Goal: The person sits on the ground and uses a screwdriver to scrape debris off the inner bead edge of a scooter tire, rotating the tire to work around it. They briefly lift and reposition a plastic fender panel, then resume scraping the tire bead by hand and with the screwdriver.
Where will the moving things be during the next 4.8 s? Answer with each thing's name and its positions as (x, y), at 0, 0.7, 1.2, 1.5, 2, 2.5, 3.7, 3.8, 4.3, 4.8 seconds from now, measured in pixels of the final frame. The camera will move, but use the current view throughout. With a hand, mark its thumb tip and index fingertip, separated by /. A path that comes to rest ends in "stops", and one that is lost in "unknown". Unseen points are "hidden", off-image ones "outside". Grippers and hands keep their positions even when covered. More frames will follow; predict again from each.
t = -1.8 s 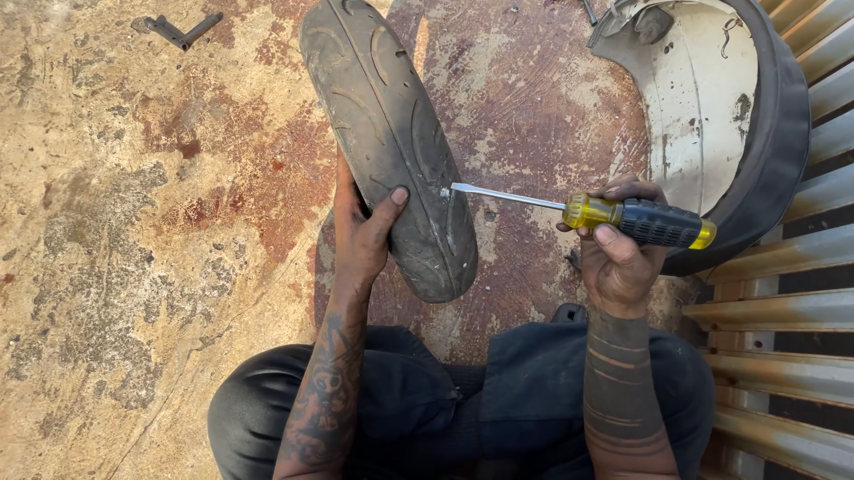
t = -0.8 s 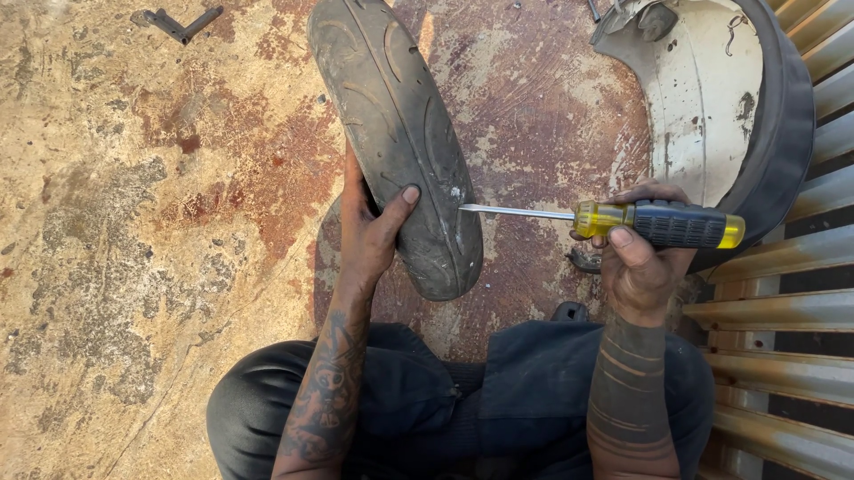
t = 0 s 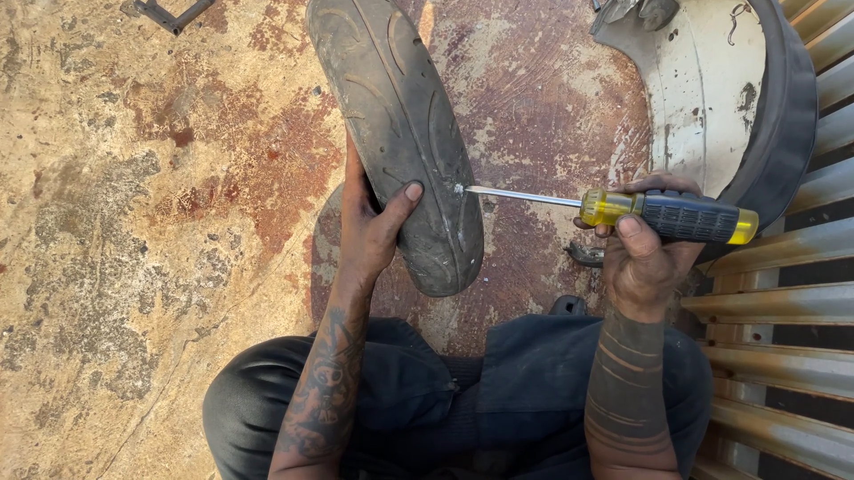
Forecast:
black scooter tire: (398, 133) (394, 138) (394, 140) (395, 140) (397, 130) (396, 110) (389, 112) (388, 109) (381, 107) (375, 109)
yellow and black screwdriver: (630, 209) (610, 234) (614, 242) (616, 249) (609, 272) (532, 255) (532, 265) (544, 260) (545, 254) (535, 241)
left hand: (416, 192)/(365, 122) (408, 188)/(360, 121) (411, 188)/(360, 118) (413, 188)/(362, 118) (443, 203)/(362, 121) (437, 195)/(373, 124) (451, 187)/(361, 117) (447, 189)/(359, 122) (433, 182)/(351, 121) (398, 164)/(334, 110)
right hand: (627, 222)/(661, 183) (608, 246)/(634, 204) (611, 256)/(639, 213) (606, 267)/(634, 224) (585, 289)/(620, 250) (514, 289)/(517, 266) (506, 284)/(504, 267) (516, 278)/(519, 256) (522, 281)/(533, 252) (513, 264)/(520, 237)

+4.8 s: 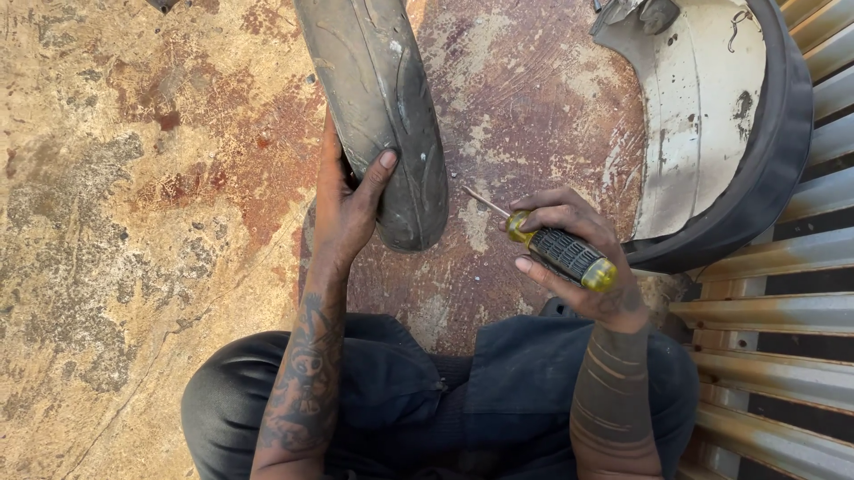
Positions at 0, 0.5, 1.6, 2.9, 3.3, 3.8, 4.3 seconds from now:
black scooter tire: (376, 96) (365, 93) (306, 99) (335, 102) (342, 108) (389, 112) (405, 115)
yellow and black screwdriver: (536, 236) (555, 225) (537, 215) (521, 236) (528, 237) (564, 217) (593, 205)
left hand: (398, 154)/(334, 96) (379, 146)/(317, 92) (315, 138)/(260, 113) (339, 138)/(281, 106) (355, 145)/(297, 104) (390, 164)/(346, 108) (379, 161)/(353, 108)
right hand: (513, 259)/(521, 232) (541, 248)/(555, 211) (524, 233)/(544, 201) (505, 258)/(518, 230) (510, 258)/(521, 230) (550, 226)/(567, 197) (581, 208)/(605, 185)

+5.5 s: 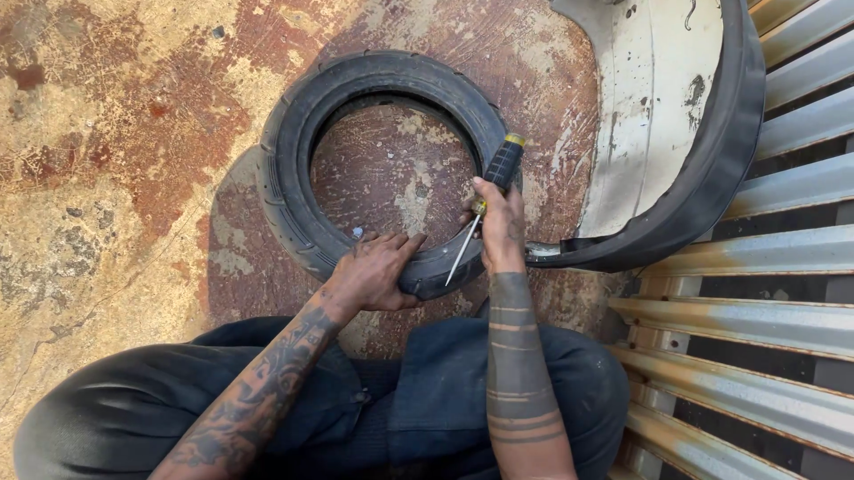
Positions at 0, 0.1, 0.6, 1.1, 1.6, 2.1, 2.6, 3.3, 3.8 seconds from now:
yellow and black screwdriver: (488, 195) (475, 191) (461, 172) (430, 185) (380, 230) (369, 229) (359, 235) (370, 232) (359, 240)
left hand: (413, 307)/(419, 238) (392, 293)/(403, 230) (361, 215)/(353, 175) (347, 199)/(352, 185) (309, 184)/(313, 159) (295, 187)/(256, 165) (276, 170)/(258, 166) (249, 152)/(260, 154) (254, 148)/(262, 148)
right hand: (476, 178)/(481, 181) (454, 177)/(460, 175) (440, 174)/(455, 159) (457, 186)/(444, 160) (373, 251)/(389, 222) (363, 252)/(376, 223) (351, 250)/(367, 229) (367, 248)/(381, 226) (358, 258)/(365, 233)

